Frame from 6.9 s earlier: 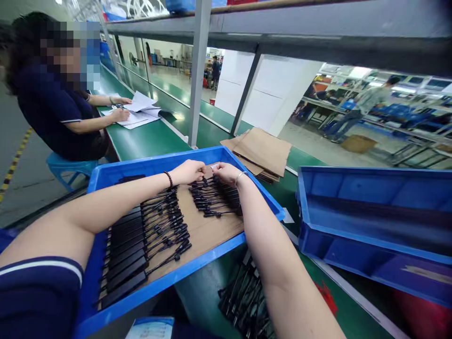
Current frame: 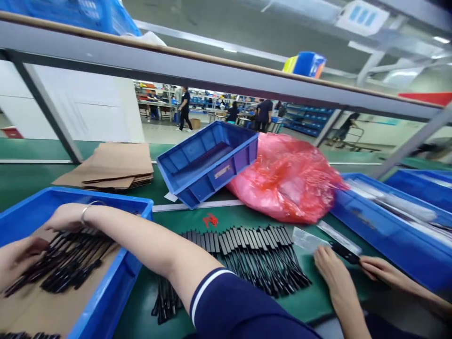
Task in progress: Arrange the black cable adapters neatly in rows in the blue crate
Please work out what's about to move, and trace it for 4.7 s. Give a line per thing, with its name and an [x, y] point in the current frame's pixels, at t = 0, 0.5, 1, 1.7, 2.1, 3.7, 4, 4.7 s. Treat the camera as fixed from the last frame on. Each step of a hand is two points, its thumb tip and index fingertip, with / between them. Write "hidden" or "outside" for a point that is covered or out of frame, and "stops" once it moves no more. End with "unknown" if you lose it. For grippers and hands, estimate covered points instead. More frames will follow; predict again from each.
black cable adapter: hidden hidden [66, 225] [64, 234] [63, 235] [67, 233] [69, 229] [73, 224]

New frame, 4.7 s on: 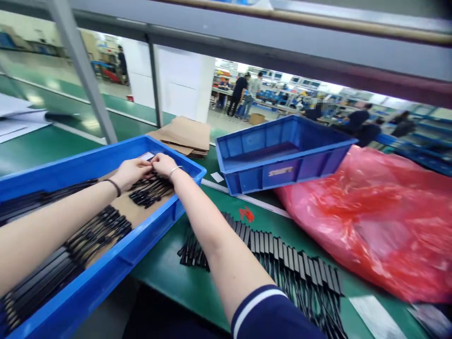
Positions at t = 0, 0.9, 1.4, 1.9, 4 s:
left hand: [154, 168]/[153, 167] [153, 177]/[153, 175] [152, 173]/[152, 173] [136, 201]/[136, 200] [157, 173]/[155, 169]
right hand: [148, 165]/[149, 165] [154, 174]/[153, 176] [155, 166]/[155, 171] [155, 172]/[154, 176] [156, 167]/[156, 169]

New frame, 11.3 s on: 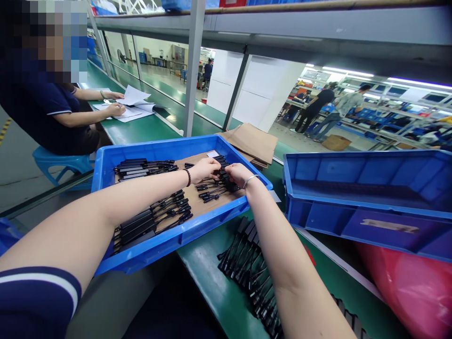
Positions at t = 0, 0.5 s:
left hand: [222, 167]/[220, 168] [208, 203]/[207, 195]

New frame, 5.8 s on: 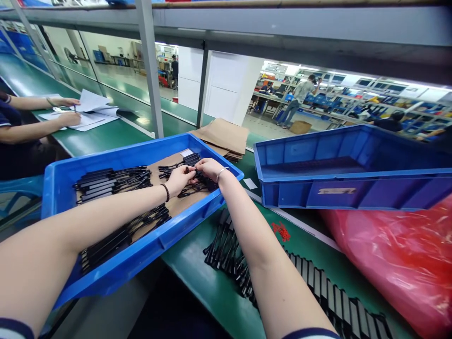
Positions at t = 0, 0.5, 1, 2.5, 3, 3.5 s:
left hand: [195, 173]/[195, 171] [196, 173]/[194, 173] [198, 174]/[197, 172] [198, 176]/[196, 173] [195, 171]/[194, 168] [197, 164]/[193, 171]

